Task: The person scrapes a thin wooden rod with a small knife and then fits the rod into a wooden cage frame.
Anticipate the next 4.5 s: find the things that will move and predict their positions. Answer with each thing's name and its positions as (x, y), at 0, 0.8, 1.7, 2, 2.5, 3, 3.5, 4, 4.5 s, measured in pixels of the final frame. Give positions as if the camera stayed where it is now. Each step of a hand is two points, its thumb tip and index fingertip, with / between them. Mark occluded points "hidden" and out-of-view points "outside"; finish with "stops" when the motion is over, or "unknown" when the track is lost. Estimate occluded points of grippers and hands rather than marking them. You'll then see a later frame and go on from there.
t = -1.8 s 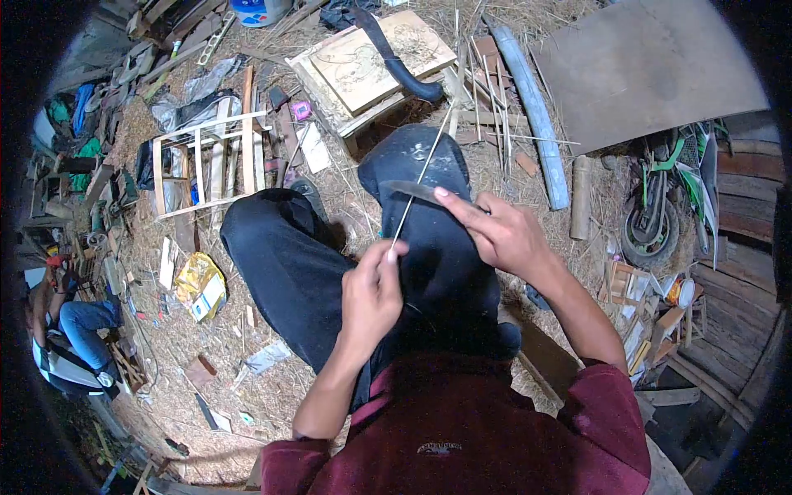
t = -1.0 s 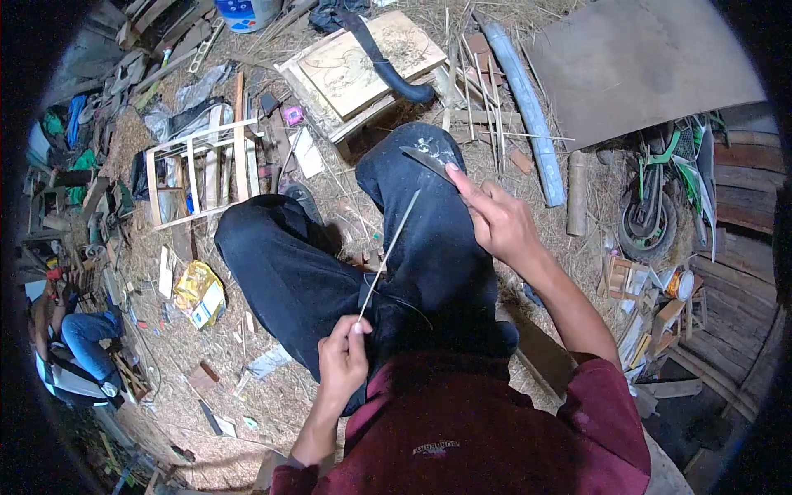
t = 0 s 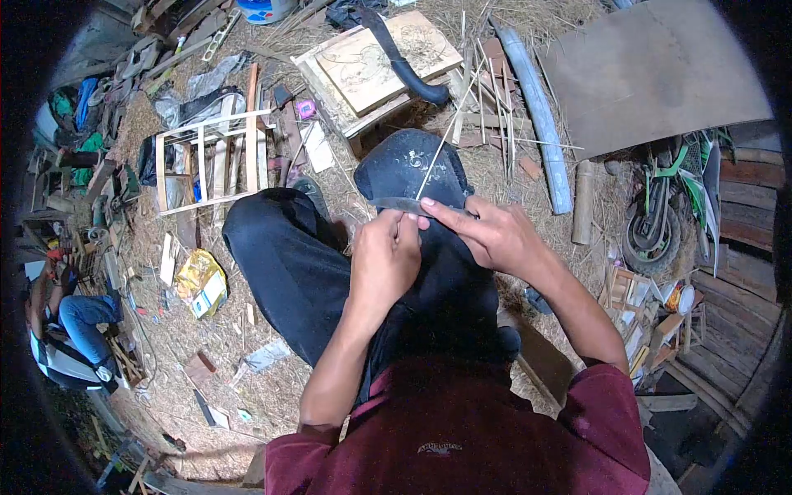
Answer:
thin wooden rod: (443, 141) (403, 258) (445, 137) (444, 164) (438, 199) (442, 137) (433, 210) (426, 177) (439, 169)
small knife: (412, 207) (452, 171) (415, 208) (425, 191) (457, 149) (416, 201) (446, 174) (435, 201) (427, 187)
left hand: (413, 212)/(418, 227) (354, 330)/(362, 344) (417, 211)/(430, 233) (413, 244)/(420, 267) (392, 277)/(399, 285) (410, 205)/(421, 220) (391, 296)/(399, 307) (392, 256)/(406, 275) (407, 244)/(414, 263)
right hand: (465, 227)/(426, 205) (487, 214)/(467, 176) (470, 226)/(431, 205) (476, 219)/(441, 194) (485, 195)/(471, 156) (469, 228)/(433, 201) (486, 216)/(462, 180) (478, 231)/(452, 200) (472, 223)/(443, 190)

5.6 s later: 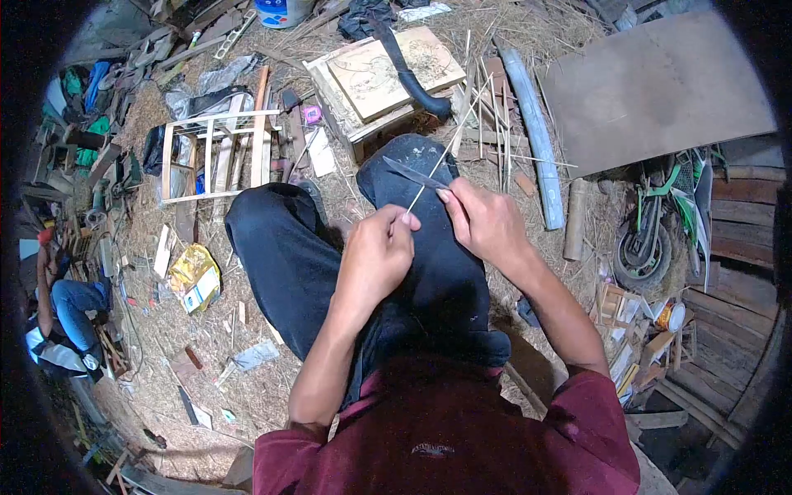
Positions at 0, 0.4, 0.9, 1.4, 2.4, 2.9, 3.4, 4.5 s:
thin wooden rod: (447, 150) (453, 149) (437, 153) (429, 191) (376, 258) (268, 140) (279, 18) (247, 58)
small knife: (423, 179) (419, 186) (423, 172) (440, 167) (451, 165) (339, 99) (354, 59) (326, 53)
left hand: (405, 214)/(409, 228) (414, 207)/(405, 220) (399, 232)/(395, 244) (376, 261)/(382, 266) (316, 345)/(324, 356) (275, 255)/(289, 257) (274, 89)/(287, 87) (253, 100)/(256, 105)
right hand: (445, 196)/(457, 199) (440, 199)/(454, 202) (445, 189)/(459, 192) (459, 190)/(473, 195) (469, 187)/(482, 192) (313, 139)/(320, 131) (360, 74)/(363, 72) (252, 65)/(254, 66)

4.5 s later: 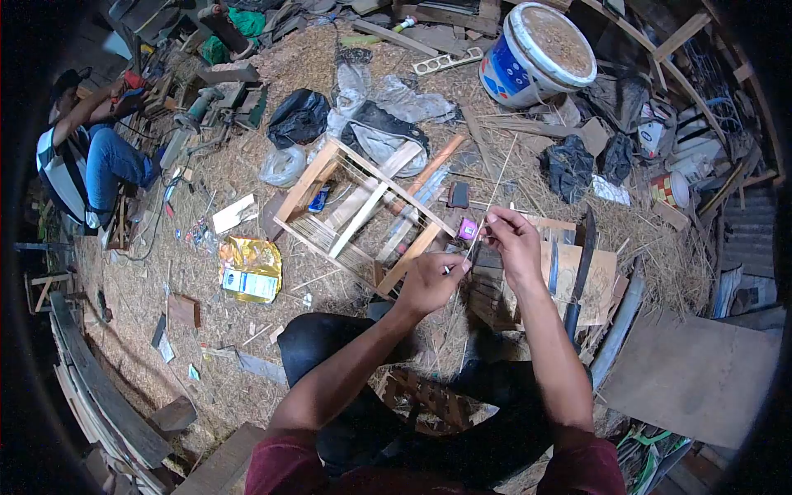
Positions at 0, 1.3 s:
thin wooden rod: (493, 198) (468, 276)
wooden cage frame: (361, 217) (389, 258)
left hand: (468, 268)/(463, 266) (392, 216)/(381, 196)
right hand: (492, 216)/(490, 212) (511, 330)/(513, 315)

